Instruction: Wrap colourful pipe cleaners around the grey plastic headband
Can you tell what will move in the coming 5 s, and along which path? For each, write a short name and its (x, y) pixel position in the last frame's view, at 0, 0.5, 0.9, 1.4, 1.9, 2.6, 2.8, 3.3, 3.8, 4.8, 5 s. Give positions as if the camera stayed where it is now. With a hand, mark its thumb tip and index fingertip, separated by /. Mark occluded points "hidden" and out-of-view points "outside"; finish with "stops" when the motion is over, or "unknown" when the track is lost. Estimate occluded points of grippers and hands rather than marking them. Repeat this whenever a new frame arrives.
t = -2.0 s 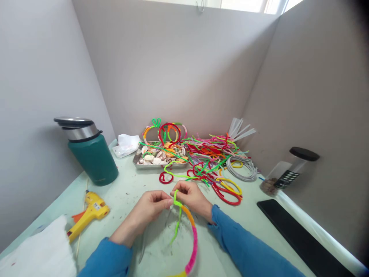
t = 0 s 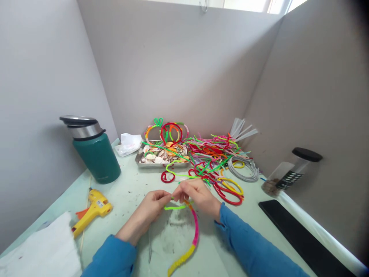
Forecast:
grey headband partly wrapped in yellow, pink and orange: (191, 209) (195, 216) (197, 224) (194, 213) (194, 215) (195, 216) (196, 215) (193, 211) (191, 204) (191, 210) (192, 210)
lime green pipe cleaner: (176, 208) (174, 216) (173, 218) (173, 212) (172, 212) (172, 211) (172, 212) (171, 216) (173, 211) (180, 201) (179, 200)
left hand: (176, 194)/(173, 201) (172, 197)/(171, 198) (172, 197)/(170, 196) (171, 194)/(171, 193) (171, 194)/(171, 196) (174, 192)/(170, 198) (176, 193)/(172, 200) (176, 197)/(176, 201) (172, 192)/(174, 193) (177, 198)/(178, 201) (176, 196)/(177, 197)
right hand: (181, 186)/(174, 200) (175, 199)/(174, 197) (176, 199)/(176, 196) (176, 196)/(176, 196) (176, 196)/(177, 198) (176, 197)/(177, 199) (176, 197)/(177, 198) (176, 199)/(178, 199) (184, 179)/(177, 194) (175, 193)/(179, 196) (176, 191)/(180, 194)

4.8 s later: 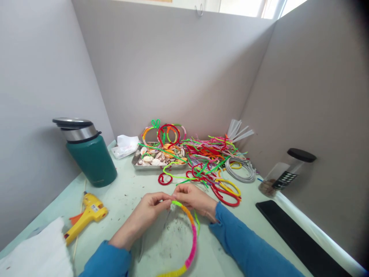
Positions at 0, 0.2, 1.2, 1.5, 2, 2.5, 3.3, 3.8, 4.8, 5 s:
grey headband partly wrapped in yellow, pink and orange: (189, 213) (189, 212) (191, 224) (188, 211) (187, 208) (188, 208) (189, 213) (191, 217) (187, 207) (188, 209)
lime green pipe cleaner: (178, 204) (176, 202) (170, 208) (175, 212) (176, 211) (179, 204) (177, 201) (170, 199) (176, 207) (178, 211)
left hand: (174, 201)/(175, 204) (173, 199)/(174, 199) (172, 195)/(167, 205) (173, 200)/(171, 203) (171, 199)/(172, 199) (173, 198)/(175, 198) (173, 200)/(169, 207) (171, 196)/(168, 204) (172, 199)/(174, 199) (172, 200)/(174, 199)
right hand: (172, 196)/(176, 199) (173, 194)/(177, 197) (170, 207)/(172, 213) (178, 182)/(176, 191) (176, 201)/(173, 202) (172, 197)/(172, 198) (173, 194)/(175, 195) (172, 200)/(173, 203) (173, 203)/(170, 209) (171, 207)/(171, 208)

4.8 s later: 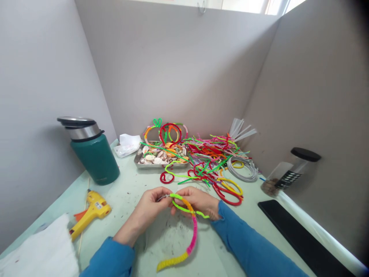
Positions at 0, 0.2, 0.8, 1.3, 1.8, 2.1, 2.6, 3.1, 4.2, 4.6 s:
grey headband partly wrapped in yellow, pink and orange: (189, 205) (190, 207) (190, 206) (189, 205) (188, 204) (190, 209) (195, 217) (191, 215) (191, 203) (192, 209)
lime green pipe cleaner: (178, 205) (180, 209) (180, 198) (176, 196) (174, 192) (176, 197) (174, 191) (173, 207) (178, 194) (177, 198)
left hand: (174, 198)/(175, 198) (174, 198)/(176, 198) (175, 195)/(178, 196) (174, 194)/(176, 195) (172, 192)/(169, 192) (175, 195)/(171, 194) (175, 196)/(172, 205) (176, 195)/(172, 200) (173, 191)/(174, 194) (175, 195)/(173, 196)
right hand: (175, 201)/(172, 207) (172, 205)/(172, 206) (174, 196)/(176, 199) (176, 189)/(174, 186) (175, 186)/(177, 201) (176, 184)/(180, 193) (171, 196)/(174, 203) (173, 201)/(170, 201) (174, 192)/(176, 195) (176, 189)/(176, 190)

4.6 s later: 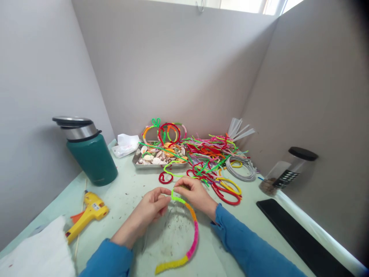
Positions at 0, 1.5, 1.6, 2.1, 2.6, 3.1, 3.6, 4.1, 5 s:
grey headband partly wrapped in yellow, pink and orange: (191, 209) (190, 208) (190, 209) (191, 208) (191, 208) (192, 213) (193, 219) (189, 207) (191, 208)
lime green pipe cleaner: (176, 199) (176, 206) (174, 206) (177, 198) (179, 199) (177, 200) (171, 200) (175, 198) (179, 197)
left hand: (174, 196)/(172, 196) (174, 199)/(174, 199) (174, 199)/(175, 199) (174, 196)/(175, 198) (173, 194)/(174, 200) (175, 198)/(173, 206) (173, 192)/(169, 202) (174, 196)/(172, 196) (175, 194)/(175, 194)
right hand: (175, 189)/(175, 190) (175, 202)/(172, 204) (176, 203)/(172, 207) (172, 204)/(172, 202) (175, 193)/(174, 196) (176, 187)/(177, 191) (172, 205)/(171, 207) (177, 184)/(177, 192) (171, 194)/(173, 197)

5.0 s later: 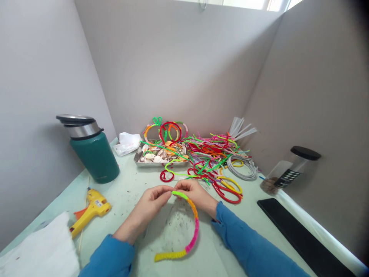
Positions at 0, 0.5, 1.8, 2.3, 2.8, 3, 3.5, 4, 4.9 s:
grey headband partly wrapped in yellow, pink and orange: (192, 205) (193, 209) (190, 204) (190, 206) (192, 209) (192, 209) (192, 211) (194, 223) (191, 209)
lime green pipe cleaner: (180, 195) (178, 197) (176, 195) (178, 195) (180, 196) (179, 196) (177, 196) (173, 198) (177, 196)
left hand: (176, 192)/(176, 192) (176, 193)/(172, 202) (174, 193)/(174, 193) (175, 194)/(175, 194) (175, 192)/(175, 193) (175, 192)/(174, 192) (175, 193)/(174, 198) stops
right hand: (173, 192)/(174, 195) (177, 186)/(176, 188) (175, 192)/(175, 197) (173, 202)/(173, 204) (175, 189)/(177, 191) (176, 186)/(179, 188) (175, 190)/(178, 193) (172, 207)/(176, 207) (173, 206)/(172, 207)

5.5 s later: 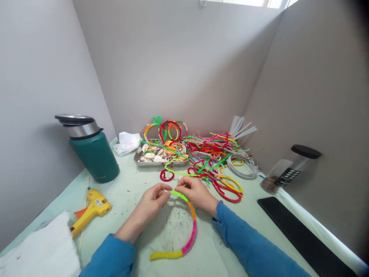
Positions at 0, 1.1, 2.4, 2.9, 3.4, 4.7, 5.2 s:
grey headband partly wrapped in yellow, pink and orange: (192, 209) (193, 222) (191, 206) (192, 210) (192, 215) (191, 203) (193, 206)
lime green pipe cleaner: (178, 195) (173, 200) (179, 194) (179, 195) (173, 194) (176, 192) (171, 194)
left hand: (173, 191)/(173, 191) (174, 193)/(173, 199) (174, 193)/(176, 193) (175, 192)/(175, 198) (173, 190)/(172, 198) (170, 191)/(173, 191) (172, 195)/(170, 192)
right hand: (177, 188)/(178, 190) (172, 206)/(173, 207) (175, 193)/(176, 196) (177, 185)/(178, 188) (177, 198)/(178, 200) (177, 186)/(175, 197) (175, 189)/(177, 197)

